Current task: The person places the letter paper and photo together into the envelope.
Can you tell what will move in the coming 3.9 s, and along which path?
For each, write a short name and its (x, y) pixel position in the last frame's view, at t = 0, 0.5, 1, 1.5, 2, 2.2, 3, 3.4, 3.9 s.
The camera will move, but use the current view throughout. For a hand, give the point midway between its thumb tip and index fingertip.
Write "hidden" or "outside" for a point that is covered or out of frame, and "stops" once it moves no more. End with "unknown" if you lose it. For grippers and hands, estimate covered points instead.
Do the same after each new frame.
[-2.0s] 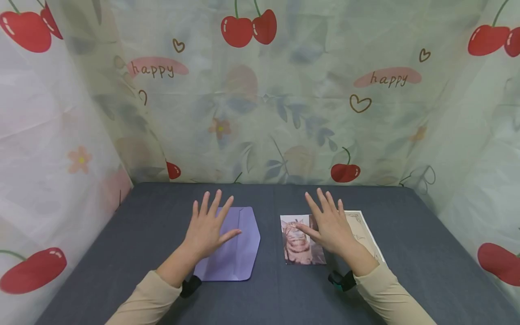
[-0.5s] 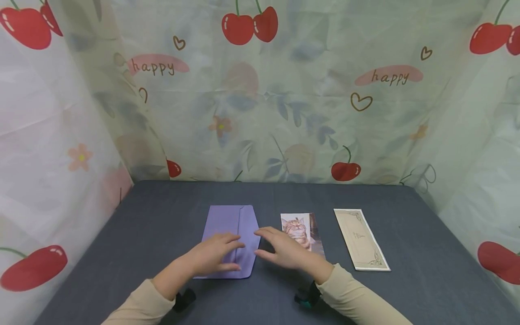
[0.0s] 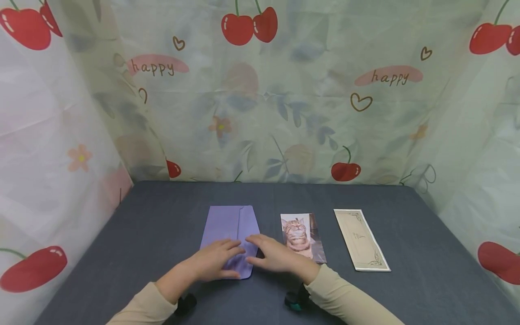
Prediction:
left hand: (243, 259) (243, 263) (240, 262) (235, 262) stops
right hand: (247, 245) (247, 252) (248, 254) (248, 254) (247, 254) (247, 253) (251, 247) (265, 239) (284, 233)

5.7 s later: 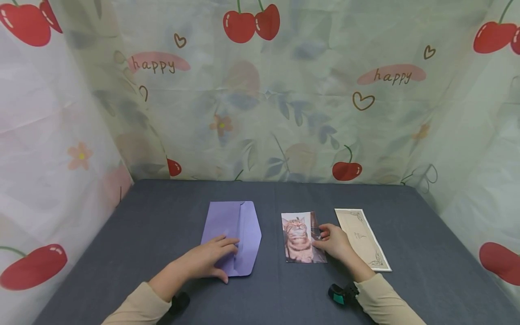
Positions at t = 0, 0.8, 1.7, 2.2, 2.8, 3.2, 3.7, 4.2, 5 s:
cat photo: (303, 237) (303, 236) (301, 231) (297, 229) (292, 227) (286, 228) (281, 229) (277, 230) (270, 232)
right hand: (315, 233) (318, 229) (317, 223) (313, 220) (308, 218) (303, 218) (298, 220) (294, 220) (286, 222)

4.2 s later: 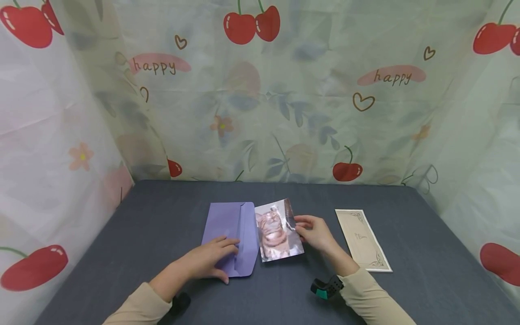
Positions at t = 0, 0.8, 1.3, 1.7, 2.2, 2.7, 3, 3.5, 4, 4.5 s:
cat photo: (278, 231) (270, 233) (266, 234) (263, 236) (259, 236) (252, 237) (248, 237) (246, 238) stops
right hand: (294, 221) (287, 223) (282, 224) (279, 226) (275, 227) (269, 228) (265, 229) (261, 230) (257, 230) (254, 231)

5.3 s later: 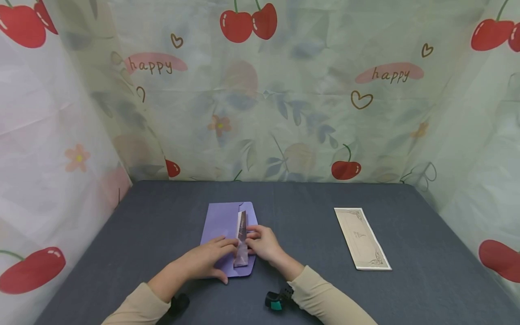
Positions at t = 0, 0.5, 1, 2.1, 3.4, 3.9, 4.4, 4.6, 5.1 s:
right hand: (247, 232) (244, 232) (242, 232) (240, 232) (260, 229) (287, 227) (319, 223) (333, 222) (361, 224)

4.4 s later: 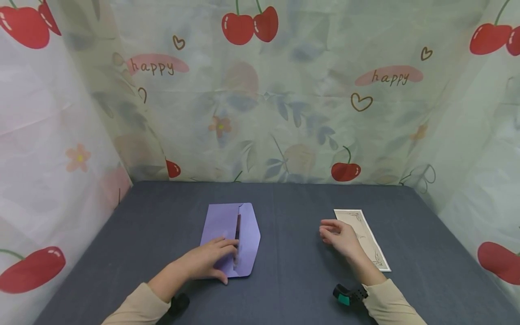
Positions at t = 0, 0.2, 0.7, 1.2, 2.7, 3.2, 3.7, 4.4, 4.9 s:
cream folded letter paper: (361, 238) (361, 238) (361, 238) (361, 238) (360, 238) (355, 236) (350, 234) (341, 229) (333, 228)
right hand: (319, 224) (333, 223) (361, 225) (367, 232) (368, 234) (366, 230) (360, 224) (351, 220) (344, 218)

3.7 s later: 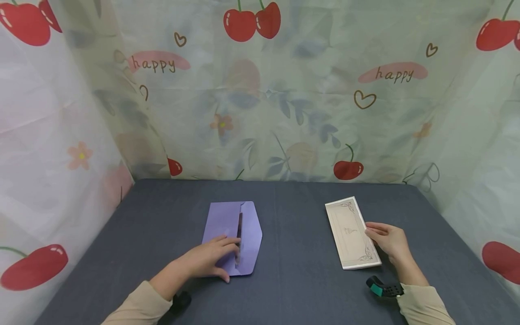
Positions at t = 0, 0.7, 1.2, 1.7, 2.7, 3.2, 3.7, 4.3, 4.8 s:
cream folded letter paper: (353, 233) (343, 228) (335, 227) (329, 227) (316, 228) (307, 228) (297, 230) (289, 231) (282, 234)
right hand: (362, 223) (354, 218) (346, 217) (340, 216) (326, 217) (318, 218) (309, 219) (301, 220) (294, 221)

